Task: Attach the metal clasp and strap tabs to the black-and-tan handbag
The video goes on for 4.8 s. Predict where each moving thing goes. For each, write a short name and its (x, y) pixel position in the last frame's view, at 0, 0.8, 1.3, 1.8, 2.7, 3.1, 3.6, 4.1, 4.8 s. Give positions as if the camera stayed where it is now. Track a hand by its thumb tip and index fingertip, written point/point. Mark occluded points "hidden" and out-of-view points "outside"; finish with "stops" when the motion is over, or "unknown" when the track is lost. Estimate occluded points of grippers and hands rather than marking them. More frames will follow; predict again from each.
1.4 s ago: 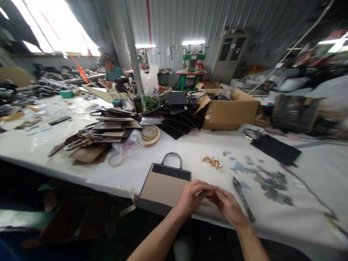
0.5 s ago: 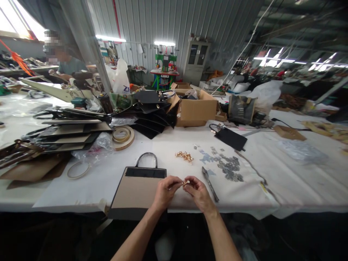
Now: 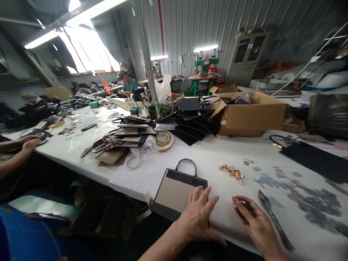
black-and-tan handbag panel with handle: (177, 194) (182, 187) (203, 218) (207, 220) (207, 225) (207, 226) (209, 224) (207, 223) (203, 217)
small gold clasp: (235, 199) (242, 198) (227, 202) (225, 203) (212, 194) stops
left hand: (223, 240)/(218, 197) (162, 171)/(167, 173) (194, 215)/(178, 199) (214, 207)/(213, 188) (219, 214)/(218, 209) (209, 205)/(211, 201) (199, 195)/(191, 180) (200, 194)/(195, 182) (202, 192)/(200, 186)
right hand: (237, 204)/(237, 197) (245, 201)/(240, 195) (227, 204)/(223, 199) (226, 205)/(224, 200) (212, 196)/(211, 193) (213, 199)/(208, 194) (213, 199)/(208, 195) (214, 199)/(208, 195) (213, 197)/(208, 196)

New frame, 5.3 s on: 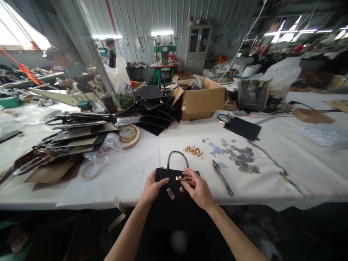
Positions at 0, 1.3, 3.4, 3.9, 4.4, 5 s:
black-and-tan handbag panel with handle: (175, 201) (177, 192) (181, 174) (181, 188) (183, 190) (178, 190)
left hand: (169, 178)/(165, 170) (159, 166)/(159, 167) unknown
right hand: (184, 181)/(183, 170) (229, 166)/(226, 164) (212, 183)/(200, 173) (208, 181)/(207, 163) (204, 181)/(205, 172) (238, 174)/(236, 168)

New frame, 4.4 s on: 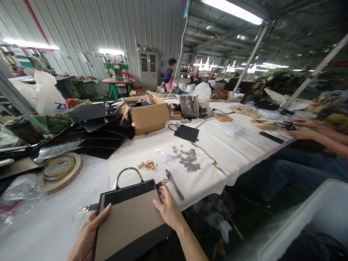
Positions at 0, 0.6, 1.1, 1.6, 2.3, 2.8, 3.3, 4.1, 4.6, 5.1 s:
black-and-tan handbag panel with handle: (130, 221) (129, 222) (131, 220) (131, 222) (134, 223) (134, 223) (135, 220) (135, 218) (138, 211) (142, 205)
small silver backing plate: hidden hidden hidden (196, 167) hidden hidden (129, 200) (131, 195) hidden hidden
left hand: (114, 206)/(113, 205) (112, 202)/(108, 202) (112, 203)/(107, 202) (107, 209)/(88, 200) (134, 205)/(128, 192) (133, 205)/(127, 192) (131, 205)/(130, 197) (129, 198)/(130, 194) unknown
right hand: (153, 200)/(155, 188) (181, 179)/(181, 174) (198, 169)/(199, 166) (195, 169)/(198, 168) (130, 196)/(131, 197) (131, 197)/(130, 200) (133, 197)/(129, 199) (135, 193)/(133, 193) (166, 179)/(166, 171) (174, 183)/(172, 178)

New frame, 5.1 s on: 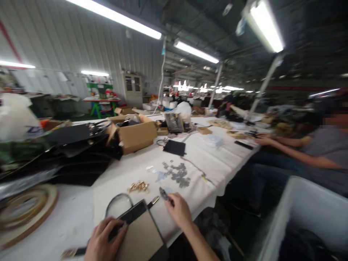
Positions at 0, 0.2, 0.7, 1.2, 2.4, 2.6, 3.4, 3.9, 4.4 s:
black-and-tan handbag panel with handle: (136, 238) (130, 256) (131, 256) (132, 252) outside stops
long flat steel tool: (170, 201) (170, 196) (165, 200) (172, 201) (144, 200) (142, 205) (146, 204) (144, 208) (147, 212)
left hand: (125, 230)/(126, 227) (122, 230)/(122, 227) (122, 234)/(123, 228) (119, 235)/(121, 230) (117, 239)/(118, 233) stops
right hand: (169, 203)/(167, 198) (164, 200)/(164, 198) (153, 196)/(156, 205) (165, 193)/(162, 200) (125, 197)/(127, 204) (122, 204)/(125, 215) (123, 203)/(124, 213) (120, 209)/(121, 219) (123, 213)/(124, 226)

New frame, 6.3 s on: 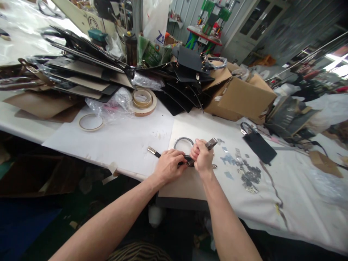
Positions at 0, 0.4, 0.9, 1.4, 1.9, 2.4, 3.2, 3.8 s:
long flat steel tool: (202, 152) (216, 160) (203, 158) (233, 179) (222, 171) (208, 171) (199, 162) (203, 151)
left hand: (187, 166)/(187, 164) (186, 166)/(187, 164) (185, 166)/(187, 164) (188, 172)/(188, 161) (190, 175)/(188, 162) (189, 174)/(188, 163) (187, 171)/(187, 163) (189, 176)/(189, 159)
right hand: (195, 139)/(201, 150) (210, 147)/(210, 158) (203, 147)/(204, 158) (226, 164)/(227, 176) (218, 155)/(216, 165) (206, 159)/(202, 169) (195, 151)/(193, 163) (197, 138)/(199, 149)

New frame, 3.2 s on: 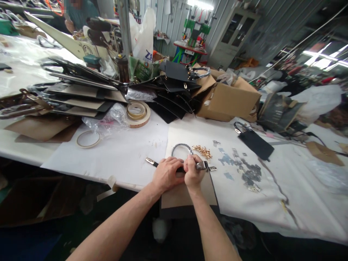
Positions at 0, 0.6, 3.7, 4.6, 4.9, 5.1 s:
long flat steel tool: (195, 167) (197, 155) (240, 189) (203, 165) (232, 180) (250, 189)
left hand: (185, 177)/(185, 169) (188, 181)/(186, 164) (190, 179)/(188, 160) (192, 178)/(188, 166) (192, 177)/(190, 159) (192, 176)/(190, 158)
right hand: (190, 156)/(190, 168) (190, 143)/(193, 154) (230, 180)/(231, 183) (197, 154)/(198, 166) unknown

